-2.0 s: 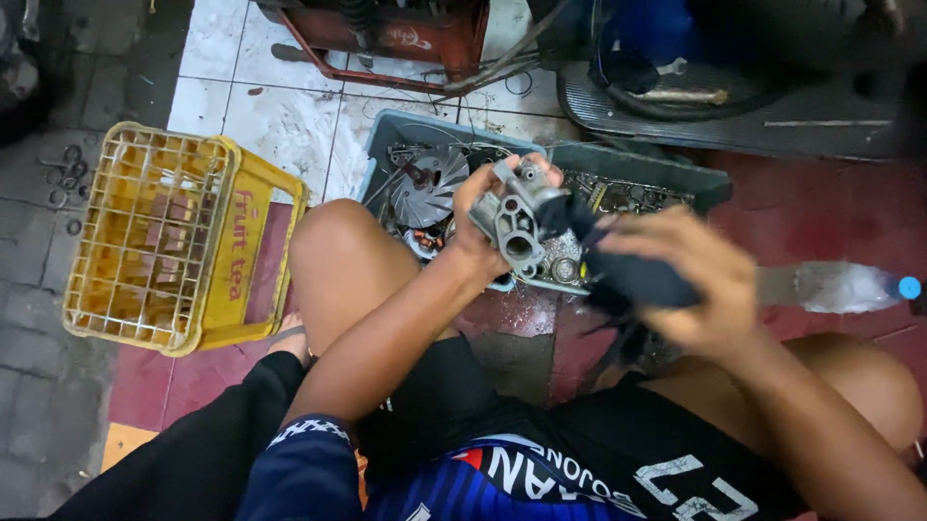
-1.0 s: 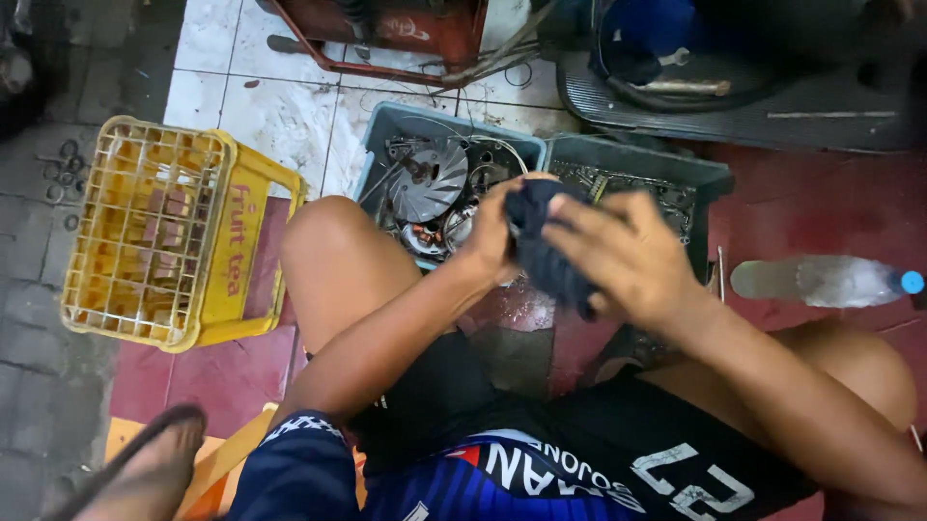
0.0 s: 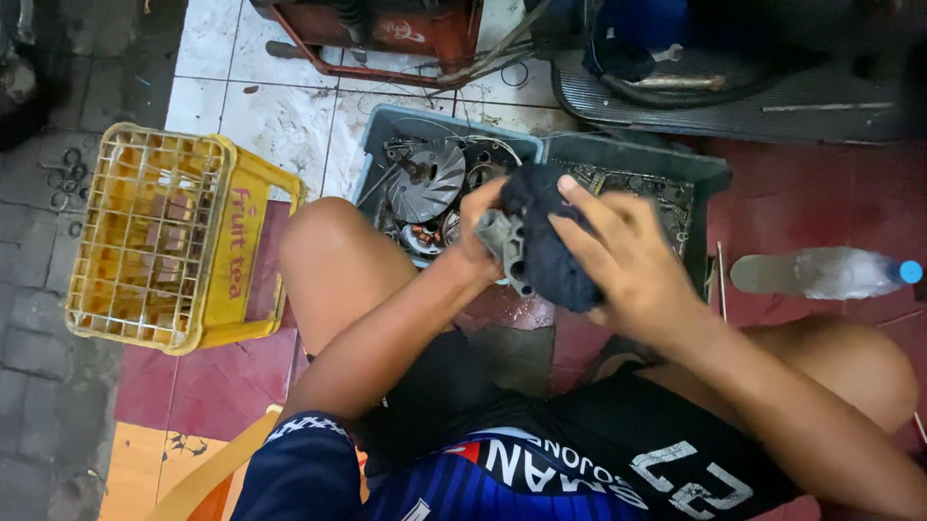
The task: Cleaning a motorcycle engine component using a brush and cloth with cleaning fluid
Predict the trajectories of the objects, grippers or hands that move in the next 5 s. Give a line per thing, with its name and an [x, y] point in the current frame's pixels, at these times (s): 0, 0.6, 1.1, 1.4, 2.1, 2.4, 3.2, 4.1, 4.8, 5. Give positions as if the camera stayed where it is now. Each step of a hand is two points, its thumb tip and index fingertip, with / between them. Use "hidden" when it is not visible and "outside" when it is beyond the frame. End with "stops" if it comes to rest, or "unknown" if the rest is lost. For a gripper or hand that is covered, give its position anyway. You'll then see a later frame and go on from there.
grey metal carburetor body: [507, 243] [478, 217] [489, 231] [512, 231] [544, 213] [574, 186] [625, 165] [607, 174] [598, 189] [630, 169]
dark navy cloth: [553, 236] [588, 277] [682, 191] [570, 261] [551, 268] [574, 276] [585, 235] [569, 216] [524, 181] [504, 189]
left hand: [524, 176]/[546, 193] [473, 155]/[500, 171] [491, 175]/[522, 195] [509, 175]/[542, 183] [522, 174]/[544, 163] [528, 147]/[567, 147] [581, 205]/[590, 170] [596, 215]/[587, 187] [548, 187]/[531, 138] [540, 182]/[522, 125]
right hand: [573, 286]/[574, 210] [585, 292]/[574, 239] [678, 224]/[708, 144] [565, 262]/[563, 215] [516, 251]/[559, 164] [558, 205]/[578, 162] [647, 166]/[602, 159] [622, 192]/[618, 162] [605, 214]/[615, 168] [690, 164]/[619, 143]

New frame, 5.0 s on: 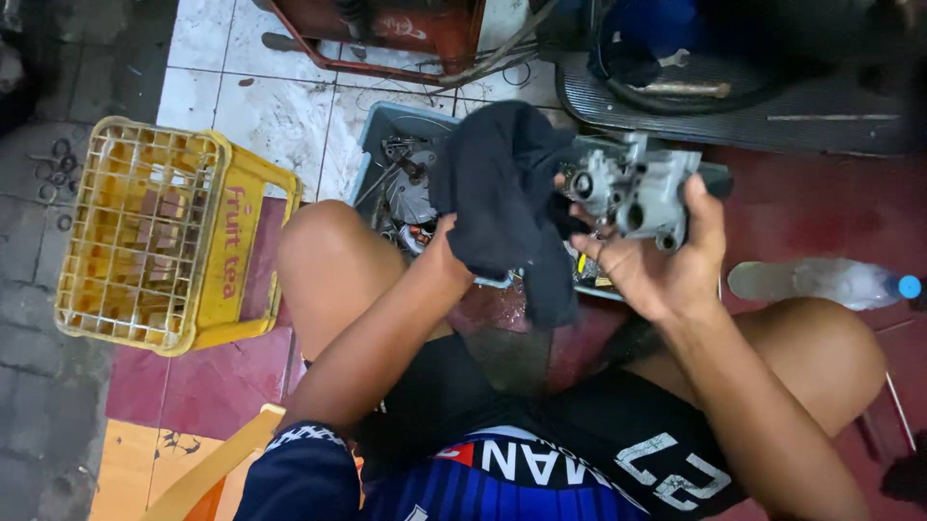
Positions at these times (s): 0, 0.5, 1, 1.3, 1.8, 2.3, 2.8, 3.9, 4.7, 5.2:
grey metal carburetor body: [634, 188] [625, 203] [610, 222] [618, 228] [666, 204] [592, 213] [574, 227] [585, 222] [587, 217] [526, 188]
dark navy cloth: [504, 200] [571, 219] [550, 210] [562, 206] [531, 210] [554, 268] [517, 259] [490, 253] [564, 305] [620, 213]
left hand: [541, 194]/[523, 134] [583, 254]/[561, 177] [580, 240]/[564, 177] [564, 220]/[548, 180] [547, 170]/[553, 162] [540, 205]/[560, 187] [514, 170]/[545, 147] [521, 216]/[532, 196] [585, 272]/[596, 152] [548, 234]/[546, 143]
right hand: [697, 188]/[623, 160] [617, 210]/[612, 220] [578, 247]/[614, 178] [593, 245]/[603, 220] [730, 208]/[621, 178] [612, 246]/[602, 215] [609, 236]/[584, 217] [612, 210]/[577, 197] [598, 195]/[572, 210] [594, 207]/[590, 228]

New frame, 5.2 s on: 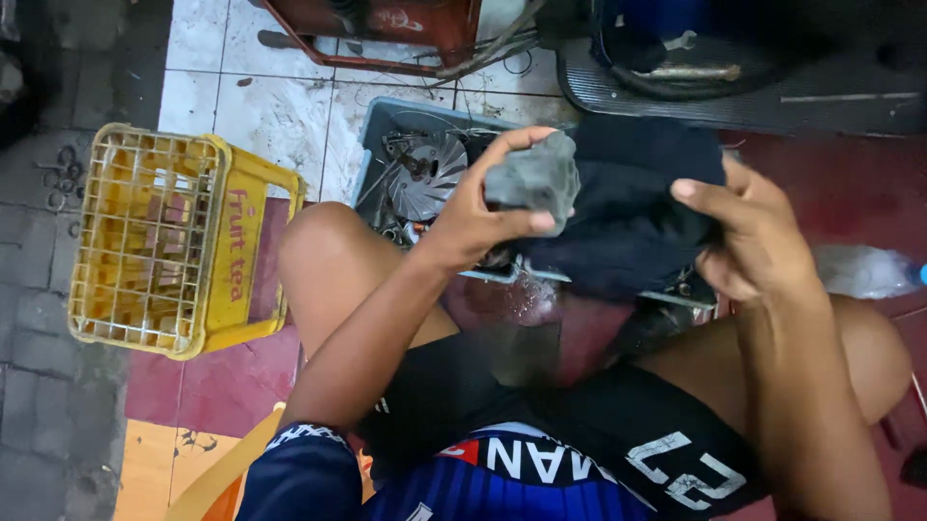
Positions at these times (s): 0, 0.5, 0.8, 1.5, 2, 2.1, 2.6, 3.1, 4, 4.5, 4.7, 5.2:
grey metal carburetor body: [533, 181] [529, 211] [530, 228] [531, 248] [536, 257] [543, 252] [516, 232] [483, 200] [568, 197] [569, 208] [562, 225] [606, 217]
dark navy cloth: [632, 203] [693, 166] [588, 213] [573, 221] [561, 231] [585, 241] [547, 214] [525, 190] [610, 184] [593, 243] [584, 246] [608, 258]
left hand: [557, 228]/[552, 133] [460, 169]/[569, 186] [502, 171]/[581, 179] [493, 186]/[569, 224] [521, 204]/[562, 234] [521, 208]/[557, 235] [486, 158]/[548, 169] [474, 160]/[524, 158] [545, 192]/[577, 195] [573, 232]/[522, 186] [565, 228]/[526, 145] [499, 190]/[504, 206]
right hand: [604, 198]/[600, 219] [701, 238]/[705, 186] [549, 276]/[573, 226] [575, 283]/[590, 277] [562, 279]/[573, 258] [619, 234]/[630, 242] [547, 263]/[547, 257] [529, 277]/[532, 252] [638, 160]/[611, 211] [590, 226]/[592, 180] [561, 253]/[572, 199] [615, 246]/[613, 205]

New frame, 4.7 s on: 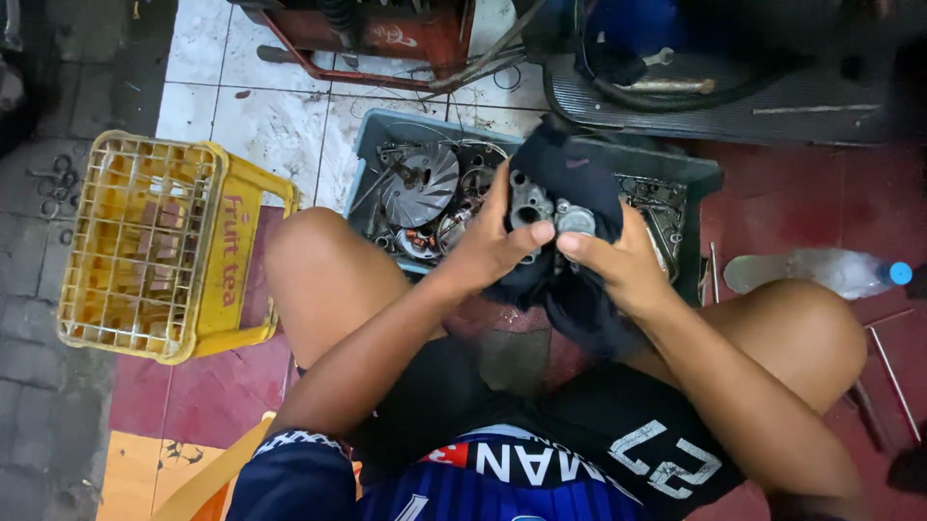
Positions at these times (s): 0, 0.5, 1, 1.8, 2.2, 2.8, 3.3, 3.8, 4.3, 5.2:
grey metal carburetor body: [552, 219] [593, 210] [606, 219] [660, 177] [632, 187] [614, 198] [602, 207] [640, 194] [603, 207] [624, 209]
dark navy cloth: [574, 239] [596, 249] [603, 270] [634, 230] [610, 233] [611, 225] [613, 230] [606, 224] [602, 221] [624, 246]
left hand: [555, 220]/[517, 144] [492, 185]/[497, 201] [552, 273]/[596, 206] [568, 258]/[555, 212] [516, 207]/[531, 209] [544, 227]/[549, 243] [571, 234]/[555, 238] [504, 191]/[516, 172] [489, 181]/[513, 172] [572, 260]/[598, 229]
right hand: [551, 245]/[562, 195] [602, 236]/[601, 200] [617, 239]/[607, 203] [660, 189]/[640, 154] [656, 201]/[639, 153] [623, 213]/[633, 177] [610, 216]/[619, 188] [671, 208]/[646, 168] [622, 226]/[637, 157] [625, 212]/[621, 184]

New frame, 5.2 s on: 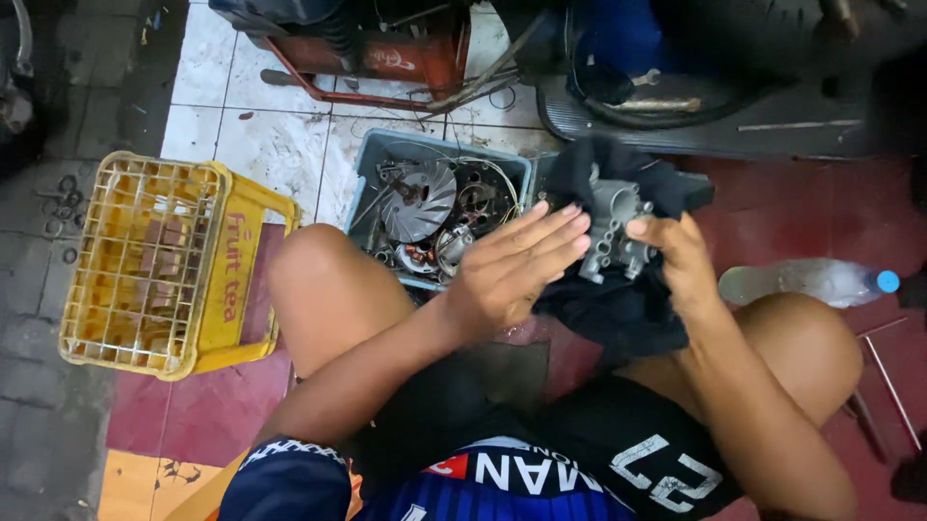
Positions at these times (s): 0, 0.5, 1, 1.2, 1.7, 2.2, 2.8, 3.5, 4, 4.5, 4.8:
grey metal carburetor body: [616, 224] [603, 218] [569, 247] [573, 251] [563, 247] [528, 228] [531, 239] [534, 227] [560, 232] [528, 236] [537, 231]
dark navy cloth: [616, 260] [610, 251] [582, 269] [583, 272] [598, 255] [644, 232] [567, 249] [562, 317] [569, 269] [618, 276] [653, 212]
left hand: [565, 274]/[590, 244] [557, 245]/[555, 175] [569, 315]/[575, 191] [567, 318]/[578, 198] [561, 292]/[573, 196] [551, 278]/[527, 189] [531, 277]/[541, 193] [532, 230]/[544, 197] [534, 214]/[553, 201] [539, 278]/[519, 200] [526, 263]/[520, 193]
right hand: [616, 228]/[612, 201] [608, 228]/[618, 201] [614, 210]/[600, 220] [619, 197]/[582, 208] [642, 190]/[577, 173] [672, 240]/[683, 195] [565, 267]/[565, 220] [558, 274]/[563, 291] [592, 290]/[580, 272] [666, 217]/[637, 207] [652, 252]/[685, 210]

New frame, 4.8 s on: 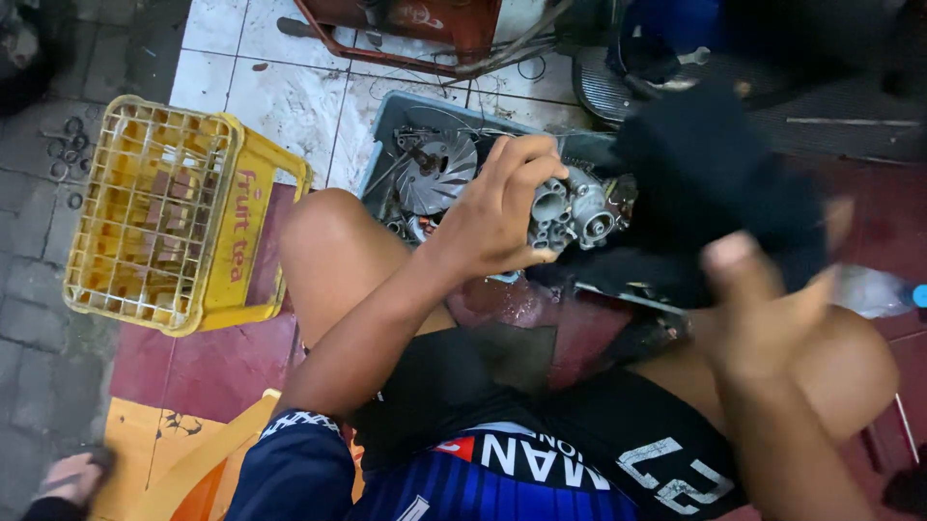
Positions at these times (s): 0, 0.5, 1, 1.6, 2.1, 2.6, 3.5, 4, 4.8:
grey metal carburetor body: [571, 213] [561, 227] [548, 172] [537, 160] [523, 157] [521, 164] [502, 139] [531, 142] [577, 189]
dark navy cloth: [707, 203] [622, 279] [653, 198] [593, 190] [557, 229] [622, 211] [651, 209] [562, 212] [577, 288]
left hand: [552, 246]/[559, 170] [571, 272]/[570, 180] [512, 193]/[588, 170] [521, 195]/[584, 177] [478, 170]/[549, 165] [464, 158]/[565, 135] [424, 135]/[525, 101] [525, 153]/[569, 140] [616, 262]/[576, 151]
right hand: [702, 246]/[743, 203] [686, 220]/[650, 203] [693, 214]/[677, 230] [572, 270]/[558, 218] [550, 295]/[535, 264] [643, 265]/[655, 214] [776, 168]/[708, 136] [560, 234]/[574, 180] [636, 212]/[592, 205]

